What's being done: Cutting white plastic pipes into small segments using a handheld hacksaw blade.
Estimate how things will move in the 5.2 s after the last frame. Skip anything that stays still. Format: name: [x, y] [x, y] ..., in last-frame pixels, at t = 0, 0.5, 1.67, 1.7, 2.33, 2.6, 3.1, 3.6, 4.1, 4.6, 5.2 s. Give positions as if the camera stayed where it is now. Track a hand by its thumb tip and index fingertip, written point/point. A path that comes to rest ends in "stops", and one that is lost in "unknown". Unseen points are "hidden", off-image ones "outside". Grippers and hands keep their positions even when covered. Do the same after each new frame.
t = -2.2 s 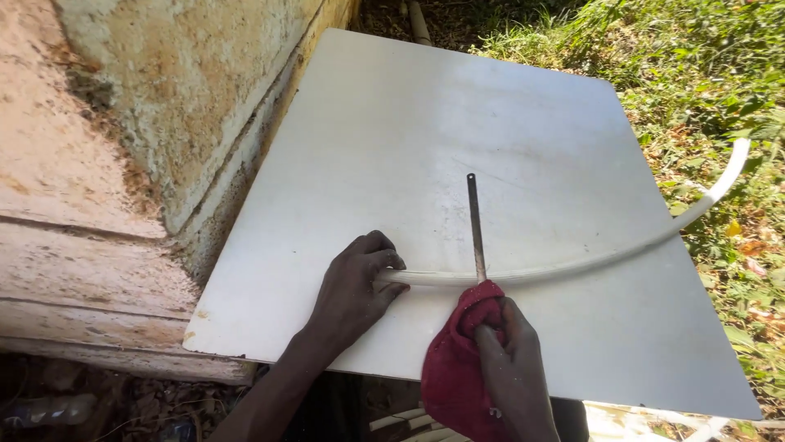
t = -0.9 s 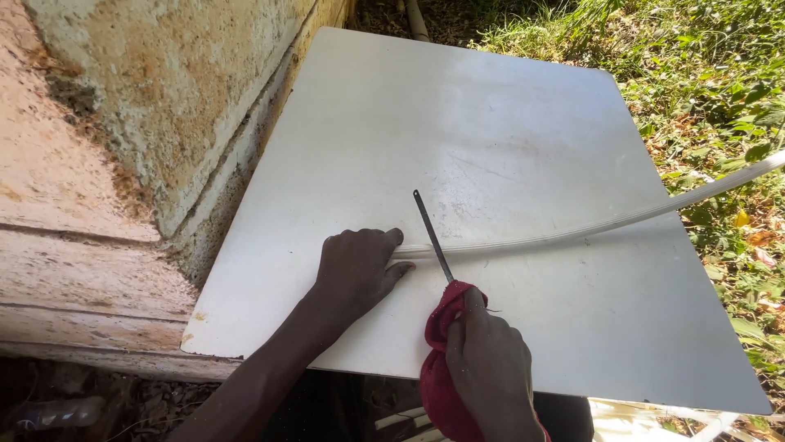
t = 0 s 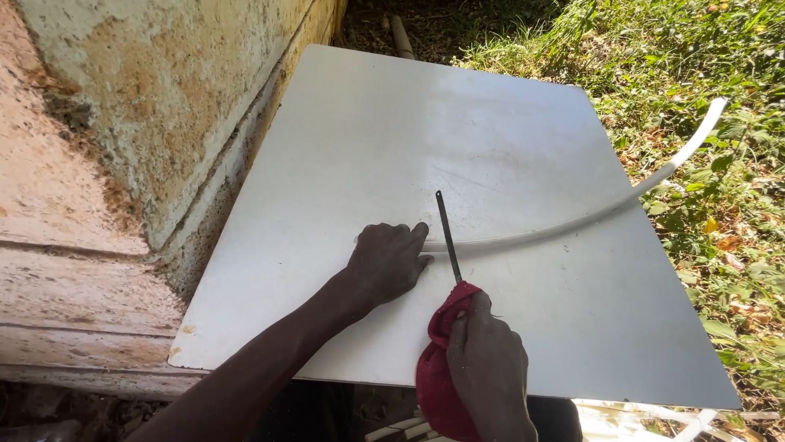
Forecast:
hacksaw blade: [449, 239] [447, 233] [444, 227] [444, 226] [443, 223] [445, 234] [439, 207] [438, 205] [443, 235] [438, 212] [439, 218]
red cloth: [439, 362] [443, 355] [441, 353] [441, 354] [444, 353] [441, 358] [440, 343] [443, 344] [445, 361] [446, 341] [445, 357]
long curved white plastic pipe: [577, 223] [580, 190] [586, 213] [585, 213] [580, 213] [582, 211] [579, 205] [564, 202] [558, 200] [567, 191] [571, 194]
left hand: [427, 256]/[408, 249] [421, 230]/[412, 229] [437, 238]/[424, 239] [438, 238]/[424, 239] [437, 239]/[428, 236] [437, 238]/[425, 238] [411, 242]/[421, 245] [419, 243]/[427, 236] [414, 237]/[421, 236] stops
right hand: [467, 318]/[471, 323] [471, 314]/[475, 318] [464, 303]/[468, 309] [463, 301]/[467, 308] [463, 294]/[467, 305] [464, 307]/[469, 322] [449, 274]/[452, 288] [450, 276]/[455, 284] [463, 310]/[465, 322] [451, 284]/[457, 297] [450, 289]/[456, 300]

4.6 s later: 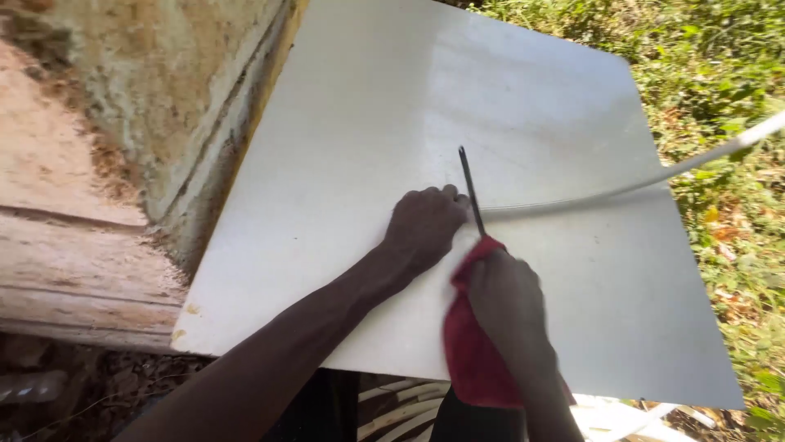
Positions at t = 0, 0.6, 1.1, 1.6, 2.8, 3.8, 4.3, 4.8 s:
hacksaw blade: [472, 194] [475, 201] [479, 218] [464, 178] [467, 204] [460, 172] [463, 185] [438, 201]
red cloth: [469, 334] [468, 352] [475, 359] [463, 327] [463, 355] [457, 326] [447, 340] [430, 355]
long curved white plastic pipe: [626, 188] [632, 193] [622, 202] [627, 197] [660, 190] [651, 218] [636, 190] [608, 201]
left hand: [433, 222]/[452, 218] [442, 222]/[451, 218] [443, 221]/[454, 216] [438, 219]/[445, 220] [449, 201]/[450, 196] [446, 204]/[435, 211] [453, 200]/[445, 199] [427, 194]/[416, 201]
right hand: [479, 274]/[483, 289] [480, 282]/[483, 292] [493, 302]/[489, 311] [473, 249]/[469, 263] [469, 285]/[467, 297] [472, 251]/[469, 265] [466, 266]/[462, 289] [447, 283]/[447, 309]

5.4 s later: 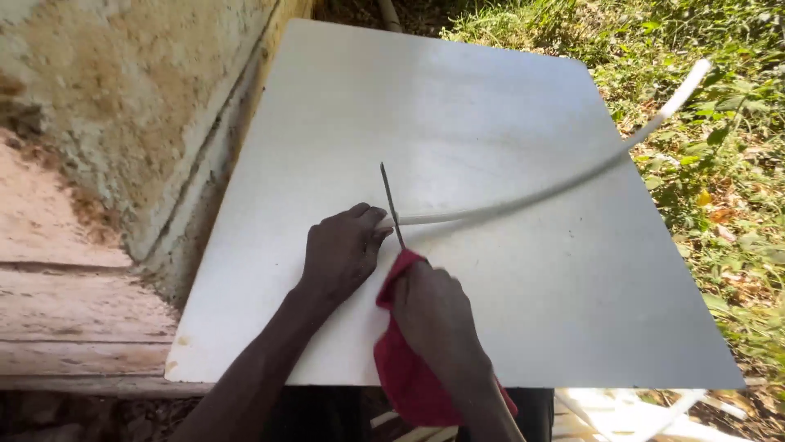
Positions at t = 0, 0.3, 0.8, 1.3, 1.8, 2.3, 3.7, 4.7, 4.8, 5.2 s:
hacksaw blade: [391, 206] [396, 201] [387, 226] [392, 223] [375, 281] [469, 216] [479, 189] [496, 193] [506, 197] [509, 197]
red cloth: [402, 354] [403, 346] [393, 363] [398, 365] [387, 374] [460, 351] [455, 344] stops
long curved white plastic pipe: [558, 189] [548, 194] [532, 190] [535, 187] [539, 187] [552, 206] stops
split white pipe offcut: hidden hidden hidden hidden hidden [344, 199] [466, 228] [462, 234] [473, 233] [476, 235]
left hand: [387, 225]/[380, 226] [391, 238]/[387, 237] [375, 231]/[372, 228] [376, 227]/[370, 225] [369, 222]/[364, 216] [332, 219]/[351, 191] [481, 228]/[468, 223] [478, 233]/[458, 190] [491, 258]/[475, 209] [482, 275]/[469, 285]
right hand: [411, 281]/[410, 299] [408, 276]/[407, 290] [402, 306]/[405, 321] [415, 307]/[422, 318] [400, 328]/[403, 344] [480, 300]/[475, 327] [473, 281]/[466, 245] [481, 281]/[465, 282] [477, 285]/[467, 281] [483, 288]/[472, 290]

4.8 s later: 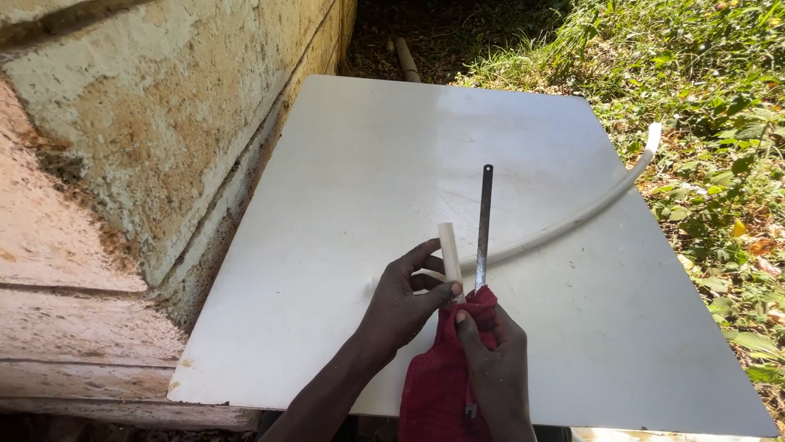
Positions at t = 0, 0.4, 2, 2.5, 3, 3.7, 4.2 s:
hacksaw blade: [485, 227] [489, 227] hidden hidden [543, 241] outside outside
red cloth: [438, 373] [435, 376] hidden hidden [488, 325] outside outside
split white pipe offcut: [451, 262] [454, 263] [80, 14] outside hidden hidden hidden
left hand: [462, 284]/[453, 238] [455, 301]/[441, 310] [223, 4]/outside outside [520, 221]/[531, 215] outside outside

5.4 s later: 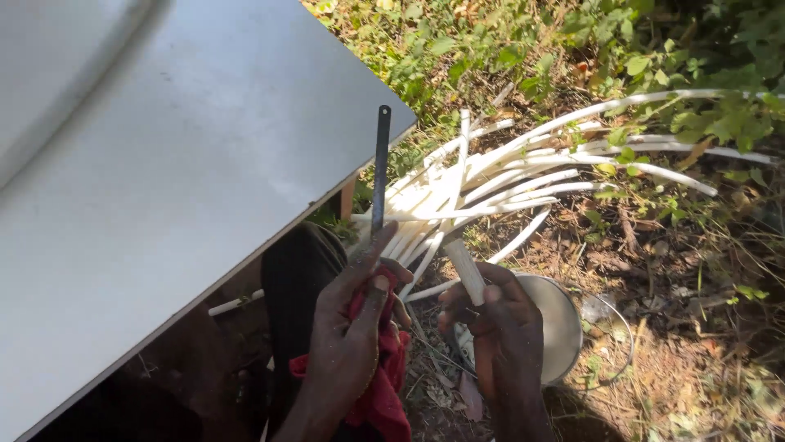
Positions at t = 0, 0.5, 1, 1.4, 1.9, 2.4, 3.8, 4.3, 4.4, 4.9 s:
hacksaw blade: [380, 172] [206, 163] [107, 167] outside outside outside outside hidden hidden outside
red cloth: [383, 362] [257, 424] [190, 429] [94, 422] outside outside outside outside outside outside
short white pipe segment: [466, 270] [292, 308] [224, 308] [109, 284] outside outside outside outside outside outside
left hand: [385, 274]/[392, 224] [271, 313]/[269, 286] [215, 325]/[200, 297] [52, 305]/[64, 283] outside outside outside outside outside outside
right hand: [490, 289]/[469, 272] [332, 308]/[316, 281] [235, 318]/[251, 291] [150, 349]/[182, 241] [42, 420]/[22, 349] outside outside/[9, 382] outside/[8, 375] outside/[69, 359] outside

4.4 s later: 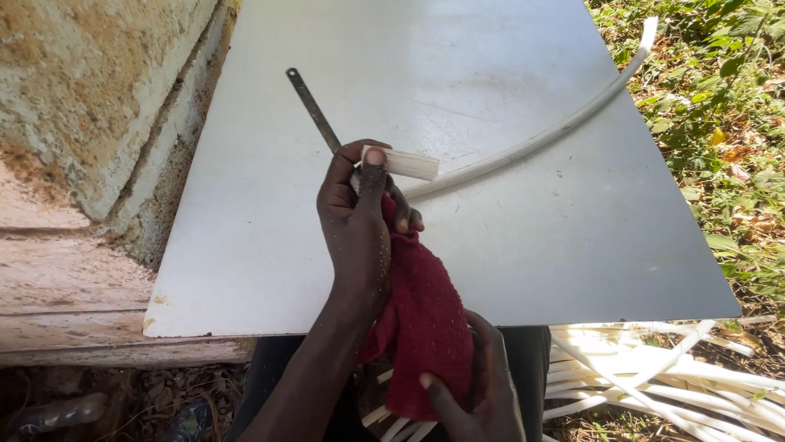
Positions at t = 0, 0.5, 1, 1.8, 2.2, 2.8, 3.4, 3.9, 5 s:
hacksaw blade: [316, 115] [385, 113] [411, 137] [454, 141] [464, 143] [486, 115] [355, 131] [342, 133] [391, 175]
red cloth: [420, 317] [436, 333] [428, 355] [470, 308] [469, 316] [489, 286] [434, 244] [422, 236] [422, 290]
long curved white plastic pipe: [537, 144] [537, 144] [537, 144] [537, 144] [537, 144] [537, 144] [524, 140] [506, 147] [521, 134]
short white pipe segment: [401, 163] [459, 201] [479, 233] [474, 275] [479, 288] [367, 187] [364, 194] [359, 191] [364, 184]
left hand: [378, 149]/[391, 163] [449, 184]/[447, 197] [456, 217]/[469, 210] [462, 262]/[466, 248] [468, 266]/[481, 274] [355, 200]/[350, 185] [362, 203]/[364, 184] [354, 198]/[355, 179] [364, 193]/[364, 180]
right hand: [423, 376]/[459, 313] [506, 334]/[483, 287] [442, 314]/[437, 267] [464, 286]/[487, 284] [457, 273]/[519, 205] [505, 234]/[497, 236] [400, 188]/[395, 167] [385, 189]/[394, 181] [416, 241]/[426, 244]

